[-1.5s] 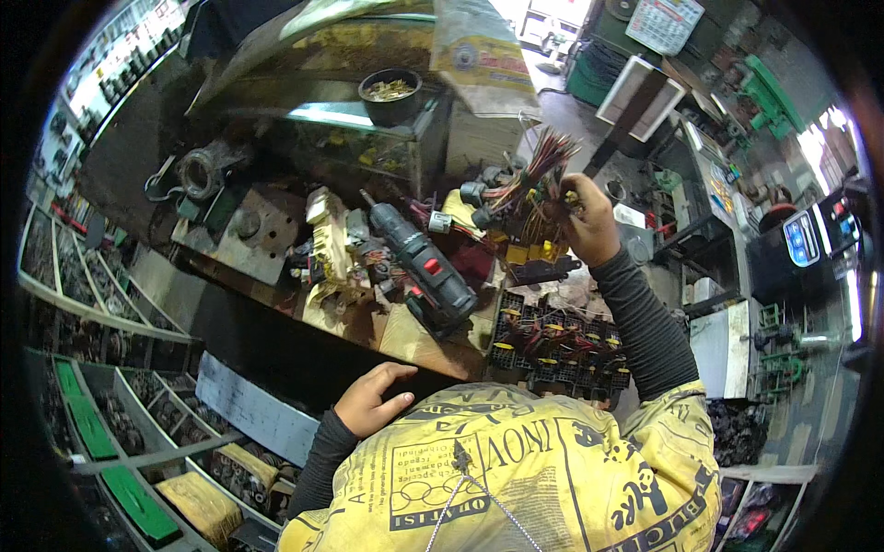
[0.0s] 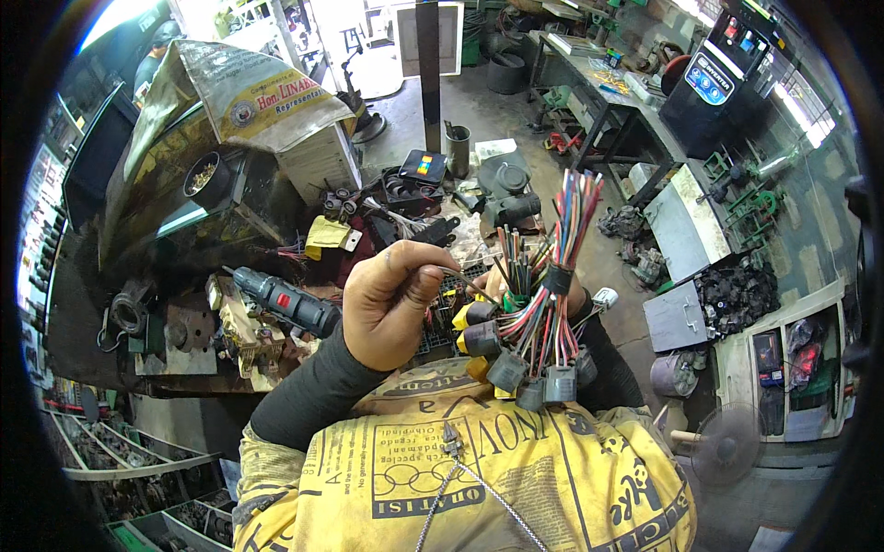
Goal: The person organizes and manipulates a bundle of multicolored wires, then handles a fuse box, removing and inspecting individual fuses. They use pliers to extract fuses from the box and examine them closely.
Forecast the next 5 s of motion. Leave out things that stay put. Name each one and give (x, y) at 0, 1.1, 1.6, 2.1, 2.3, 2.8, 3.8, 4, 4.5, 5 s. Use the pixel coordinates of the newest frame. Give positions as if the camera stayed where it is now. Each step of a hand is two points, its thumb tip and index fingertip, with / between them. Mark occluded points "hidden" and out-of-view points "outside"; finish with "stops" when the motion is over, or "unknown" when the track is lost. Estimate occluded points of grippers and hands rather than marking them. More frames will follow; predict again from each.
multicolored wire bundle with dark gray connectors: (552, 304) (590, 372) (520, 290) (473, 246) (442, 254) (434, 232) (447, 176) (465, 183) (457, 202) (423, 200)
wire bundle with yellow connectors: (495, 304) (484, 321) (475, 289) (492, 311) (476, 290) (466, 268) (449, 231) (460, 236) (467, 238) (457, 237)
white connector with long wires: (604, 298) (633, 272) (590, 282) (601, 297) (597, 306) (560, 307) (543, 248) (568, 237) (557, 210) (530, 224)
left hand: (437, 270)/(450, 269) (458, 415)/(487, 399) (429, 221)/(438, 225) (439, 279)/(427, 232) (442, 290)/(437, 226) (431, 258)/(409, 240) (435, 201)/(422, 181) (453, 201)/(442, 185) (448, 223)/(440, 206) (429, 221)/(415, 206)
right hand: (514, 301)/(509, 291) (540, 326)/(510, 321) (491, 295)/(482, 280) (482, 269)/(478, 245) (471, 270)/(470, 243) (465, 256)/(476, 230) (448, 207)/(461, 187) (464, 212)/(471, 192) (473, 203)/(454, 191) (446, 195)/(436, 203)

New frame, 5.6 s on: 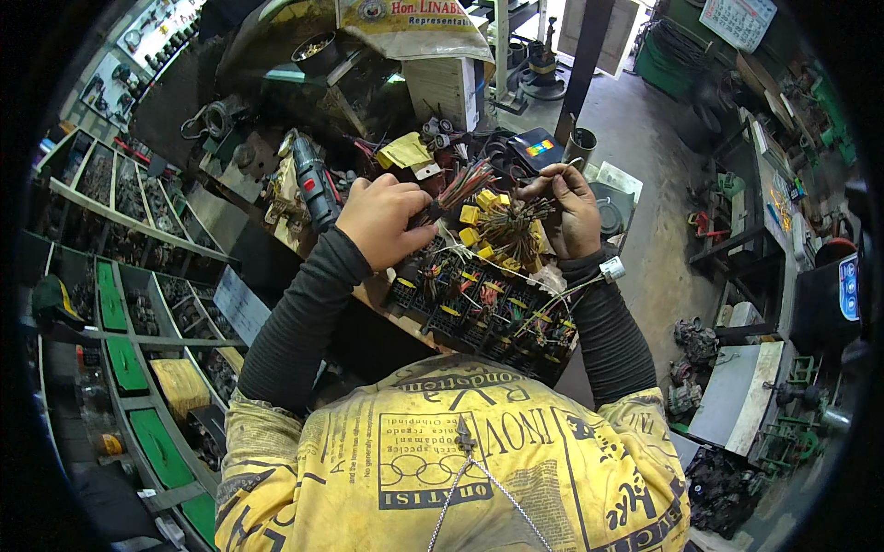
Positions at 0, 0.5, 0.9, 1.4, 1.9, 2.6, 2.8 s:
multicolored wire bundle with dark gray connectors: (435, 210) (394, 251) (379, 275) (494, 193) (503, 233) (468, 229) (468, 229)
wire bundle with yellow connectors: (504, 228) (532, 224) (567, 212) (662, 280) (686, 315) (624, 260) (498, 205)
white connector with long wires: (612, 269) (635, 284) (596, 355) stops
left hand: (431, 230)/(420, 210) (396, 271)/(386, 247) (380, 295)/(370, 274) (465, 209)/(464, 196) (489, 234)/(492, 220) (379, 394)/(384, 387) (362, 386)/(364, 380)
right hand: (560, 174)/(546, 173) (572, 156)/(550, 157) (688, 174)/(634, 106) (812, 289)/(777, 187) (795, 338)/(781, 263) (797, 260)/(747, 159) (742, 106)/(655, 50)

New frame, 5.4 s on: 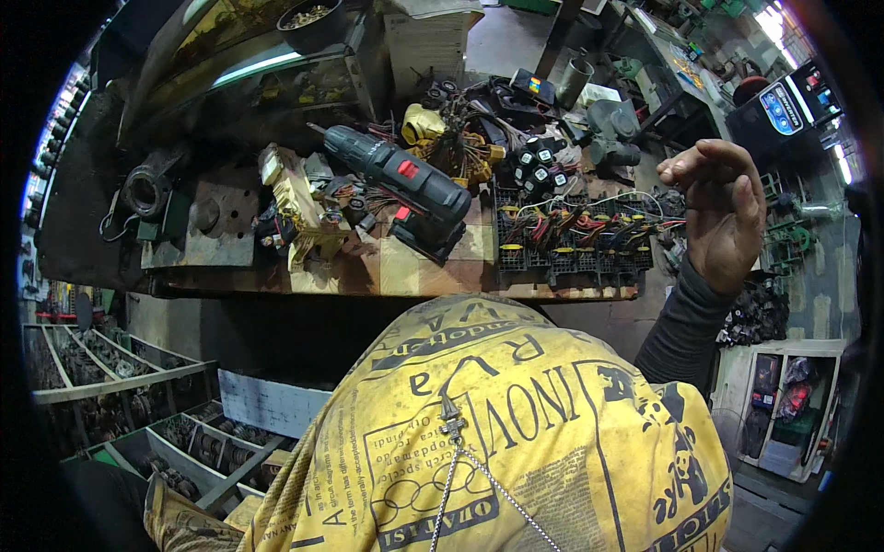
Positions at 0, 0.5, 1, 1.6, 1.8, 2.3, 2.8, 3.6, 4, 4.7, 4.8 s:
small wire bundle with light gray connectors: hidden hidden hidden hidden hidden hidden (378, 297) (516, 320) (573, 298) (595, 282) (593, 287)
right hand: (749, 180)/(699, 138) (541, 121)/(512, 116) (531, 89)/(504, 83) (624, 165)/(612, 154) (649, 171)/(634, 159) (639, 190)/(626, 174) (600, 234)/(577, 216) (783, 375)/(776, 383) (817, 306)/(799, 311) (822, 282)/(819, 281) (819, 289)/(816, 289)

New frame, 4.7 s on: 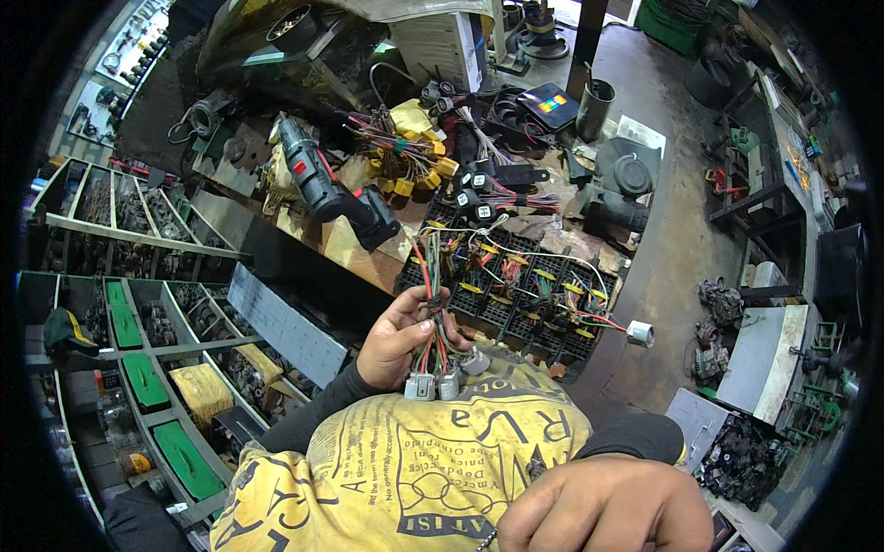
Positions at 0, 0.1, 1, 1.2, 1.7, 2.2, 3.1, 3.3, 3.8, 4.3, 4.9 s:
small wire bundle with light gray connectors: (438, 331) (435, 334) (323, 227) (345, 208) (325, 204) (320, 216) stops
white connector with long wires: (639, 333) (639, 333) (639, 333) (639, 333) (639, 333) (639, 333) (639, 333) (639, 333) (639, 333) (639, 333) (591, 341)
black fuse box with white wires: (515, 175) (515, 175) (515, 175) (515, 175) (499, 163) (516, 137) (543, 454) (610, 405) (627, 367) (609, 327) (612, 337)
left hand: (428, 324)/(445, 289) (429, 328)/(445, 288) (324, 238)/(323, 218) (346, 217)/(344, 206) (319, 219)/(320, 205) (328, 283)/(339, 272) (336, 282)/(361, 285) (346, 281)/(364, 273) (387, 290)/(401, 275) (475, 206)/(492, 187) (450, 218)/(463, 207)
right hand: outside outside (494, 147)/(499, 135) (501, 148)/(516, 141) (505, 147)/(513, 132) (558, 89)/(567, 86) (657, 543)/(640, 485) (632, 411)/(645, 398) (641, 377)/(648, 357) (600, 330)/(609, 305) (624, 329)/(627, 318)

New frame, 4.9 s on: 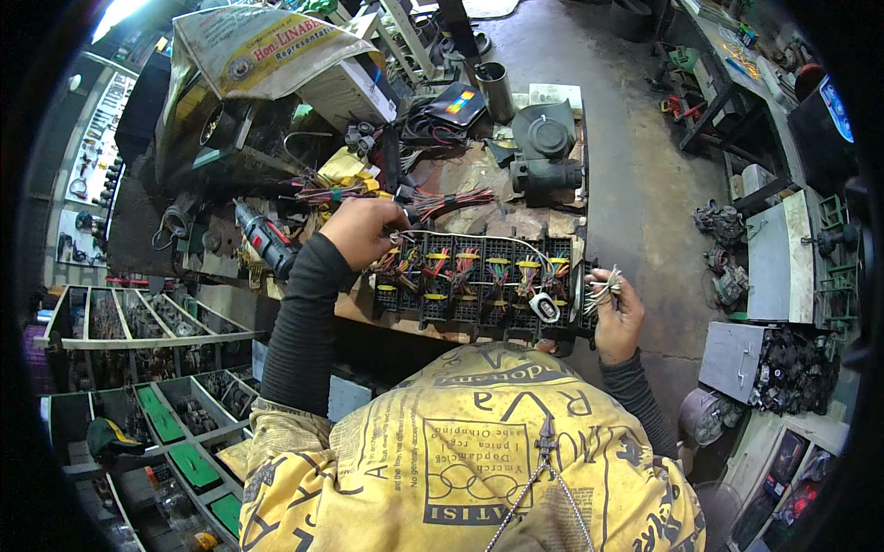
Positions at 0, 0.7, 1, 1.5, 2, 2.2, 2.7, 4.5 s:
black fuse box with white wires: (586, 297) (609, 280) (609, 296) (577, 370) (411, 300) (419, 302) stops
gray fuse box with colored fuses: (389, 156) (389, 156) (389, 156) (389, 156) (389, 156) (389, 156) (389, 156) (425, 167)
left hand: (392, 241)/(401, 228) (376, 267)/(387, 250) (383, 255)/(388, 241) (370, 237)/(382, 207) (314, 336)/(320, 330) (313, 338)/(317, 332) (336, 342)/(342, 332) (341, 343)/(345, 328)
right hand: (595, 286)/(595, 274) (626, 252)/(631, 230) (629, 259)/(641, 238) (613, 369)/(636, 345) (433, 292)/(448, 279) (447, 298)/(458, 278) (419, 270)/(420, 243) (457, 181)/(466, 161)

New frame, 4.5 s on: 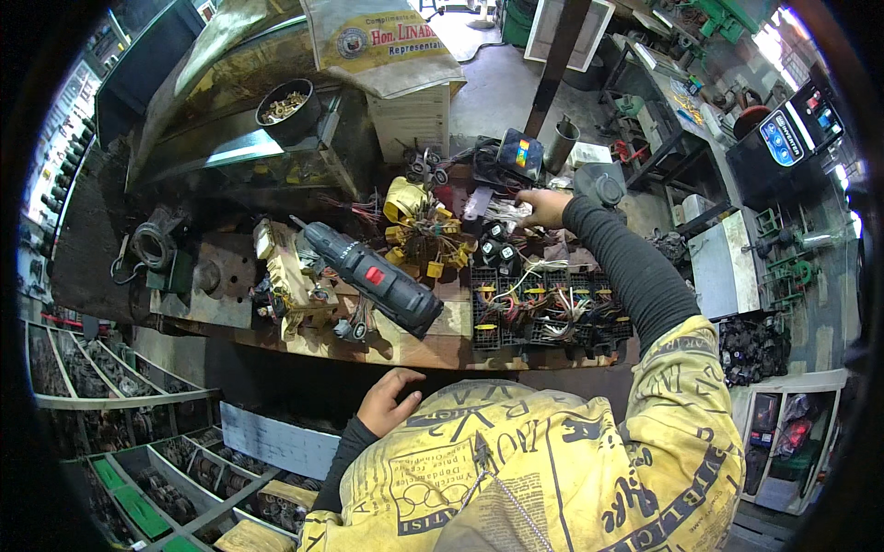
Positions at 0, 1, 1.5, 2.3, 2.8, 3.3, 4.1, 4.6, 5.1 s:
black fuse box with white wires: (552, 326) (552, 326) (552, 326) (552, 326) (574, 317) (590, 372) (510, 405) (475, 375) (466, 397)
gray fuse box with colored fuses: (478, 207) (684, 282) (708, 319) (728, 371) (724, 368) (689, 344) (603, 373) (513, 393) (504, 412)
left hand: (418, 395)/(419, 378) (411, 384)/(421, 367) (356, 410)/(365, 402) (500, 383)/(523, 371) (559, 336)/(578, 324) (599, 391)/(564, 299) (487, 379)/(513, 348) (468, 330)/(507, 338) (466, 355)/(504, 348)
right hand: (519, 223)/(518, 205) (651, 289)/(624, 299) (720, 360)/(717, 338) (703, 381)/(686, 383) (701, 376)/(686, 384) (683, 355)/(663, 366) (598, 388)/(569, 372) (527, 392)/(504, 392) (492, 400)/(478, 379)

